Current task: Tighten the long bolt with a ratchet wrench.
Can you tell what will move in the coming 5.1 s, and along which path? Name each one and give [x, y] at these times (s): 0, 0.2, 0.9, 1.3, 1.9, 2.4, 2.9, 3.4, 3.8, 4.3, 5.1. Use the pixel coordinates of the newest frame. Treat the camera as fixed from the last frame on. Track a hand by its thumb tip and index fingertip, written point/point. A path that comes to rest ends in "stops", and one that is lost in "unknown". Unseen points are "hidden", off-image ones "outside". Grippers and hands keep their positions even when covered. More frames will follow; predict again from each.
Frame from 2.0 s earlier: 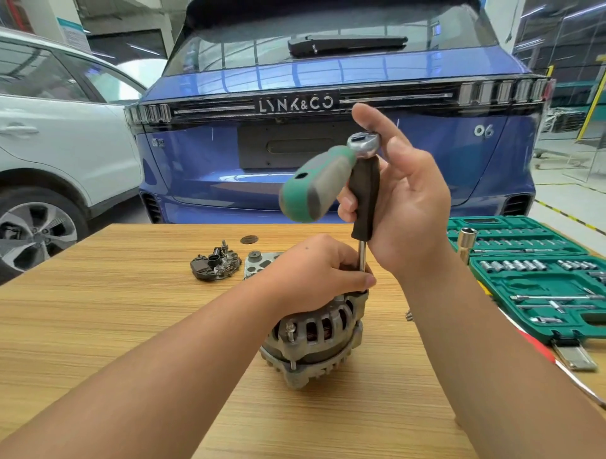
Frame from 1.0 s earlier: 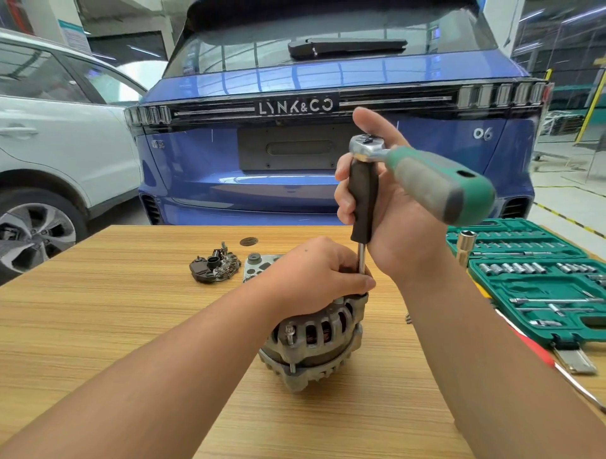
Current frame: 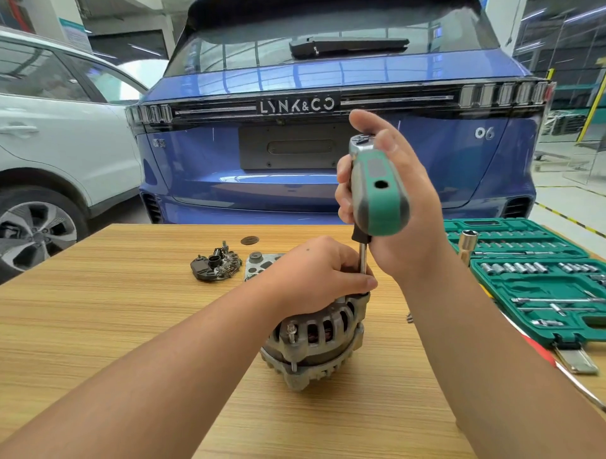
green-handled ratchet wrench with black extension: [365, 159] [363, 153] [358, 157] [386, 146] [370, 153] [383, 147] [372, 153] [369, 146] [379, 146] [366, 158] [357, 162]
right hand: [376, 137]/[343, 124] [353, 139]/[348, 150] [382, 142]/[346, 117] [348, 147]/[353, 157] [379, 145]/[343, 115] [348, 146]/[348, 152] [352, 161]/[346, 110] [341, 148]/[345, 159] [341, 160]/[352, 136] [384, 138]/[349, 119] [336, 168]/[344, 117]

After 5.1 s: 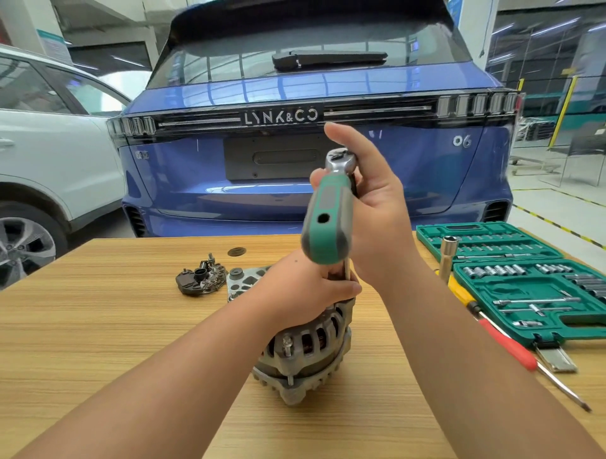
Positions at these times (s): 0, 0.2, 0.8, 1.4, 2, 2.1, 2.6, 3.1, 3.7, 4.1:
green-handled ratchet wrench with black extension: [337, 175] [336, 174] [360, 157] [335, 162] [352, 164] [353, 163] [357, 159] [355, 161] [365, 158] [348, 169]
right hand: [318, 181]/[322, 132] [353, 166]/[325, 128] [320, 173]/[330, 136] [332, 148]/[328, 161] [356, 169]/[328, 142] [369, 154]/[330, 145] [328, 164]/[322, 168] [331, 176]/[324, 134] [328, 162]/[327, 155] [351, 173]/[326, 134]

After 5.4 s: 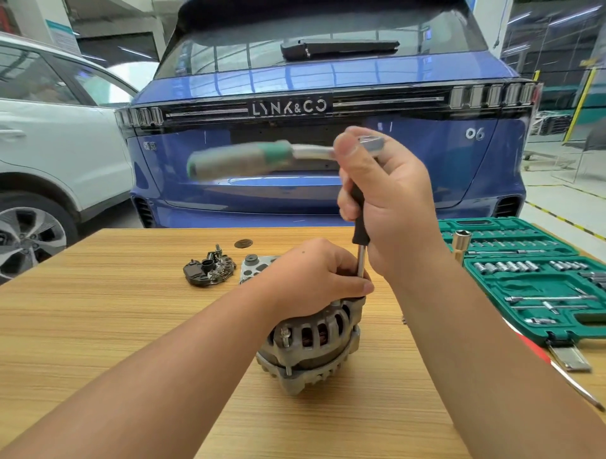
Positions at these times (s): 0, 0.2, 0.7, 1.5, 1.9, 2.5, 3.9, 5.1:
green-handled ratchet wrench with black extension: [355, 150] [370, 147] [369, 153] [380, 148] [356, 157] [375, 150] [355, 161] [375, 150]
right hand: [339, 143]/[336, 141] [337, 153]/[334, 154] [370, 162]/[344, 121] [333, 156]/[347, 116] [368, 135]/[340, 117] [330, 160]/[344, 114] [365, 138]/[338, 125] [340, 143]/[360, 100]

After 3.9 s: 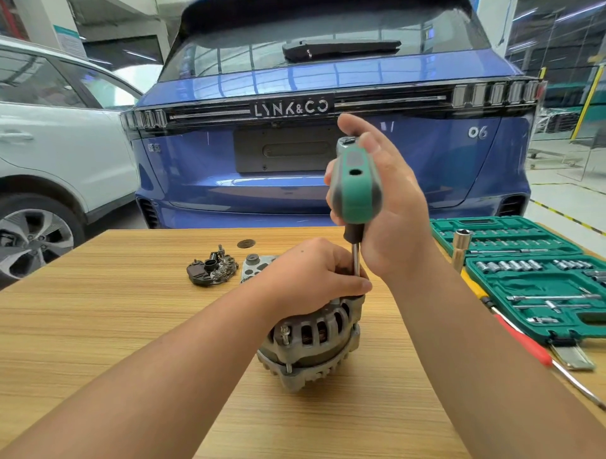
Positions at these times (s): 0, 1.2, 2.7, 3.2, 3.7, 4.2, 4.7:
green-handled ratchet wrench with black extension: [352, 161] [372, 150] [398, 205] [392, 198] [373, 202] [360, 132] [359, 143]
silver car alternator: [309, 328] [306, 327] [305, 319] [298, 319] stops
left hand: [367, 282]/[360, 290] [375, 277]/[367, 282] [318, 233]/[328, 240] [344, 271]/[342, 271] [345, 281]/[346, 266] [345, 280]/[346, 264] [340, 285]/[351, 267]
right hand: [361, 139]/[335, 126] [337, 143]/[357, 101] [395, 185]/[363, 219] [390, 172]/[364, 204] [374, 176]/[361, 203] [364, 107]/[355, 128] [362, 118]/[328, 126]

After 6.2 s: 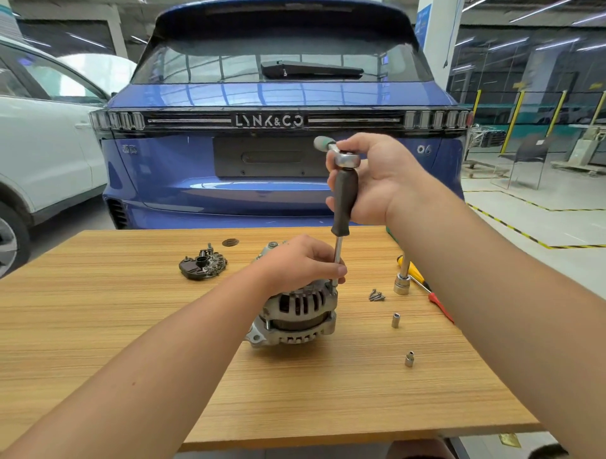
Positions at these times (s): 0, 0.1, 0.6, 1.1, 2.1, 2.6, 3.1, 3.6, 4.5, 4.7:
green-handled ratchet wrench with black extension: [347, 168] [348, 169] [350, 173] [332, 167] [344, 166] [348, 166] [347, 160] [345, 167] [348, 163] [344, 169]
right hand: [332, 148]/[323, 152] [338, 149]/[339, 153] [336, 168]/[324, 158] [312, 160]/[310, 169] [347, 152]/[342, 151] [386, 149]/[341, 147] [331, 153]/[350, 144] [353, 159]/[338, 157] [331, 157]/[343, 149] [342, 153]/[333, 156]

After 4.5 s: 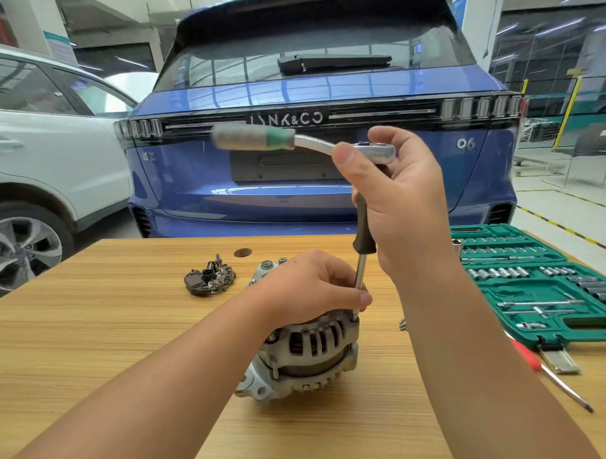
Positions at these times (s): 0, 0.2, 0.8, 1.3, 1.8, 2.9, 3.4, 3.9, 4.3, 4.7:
green-handled ratchet wrench with black extension: [367, 154] [363, 164] [370, 163] [360, 178] [371, 161] [376, 163] [365, 164] [363, 166] [359, 170] [366, 165]
right hand: [343, 147]/[362, 137] [359, 141]/[348, 146] [364, 170]/[340, 137] [365, 148]/[347, 139] [388, 131]/[355, 151] [391, 142]/[343, 129] [377, 139]/[332, 152] [354, 179]/[332, 140] [359, 148]/[350, 138] [375, 139]/[331, 150]

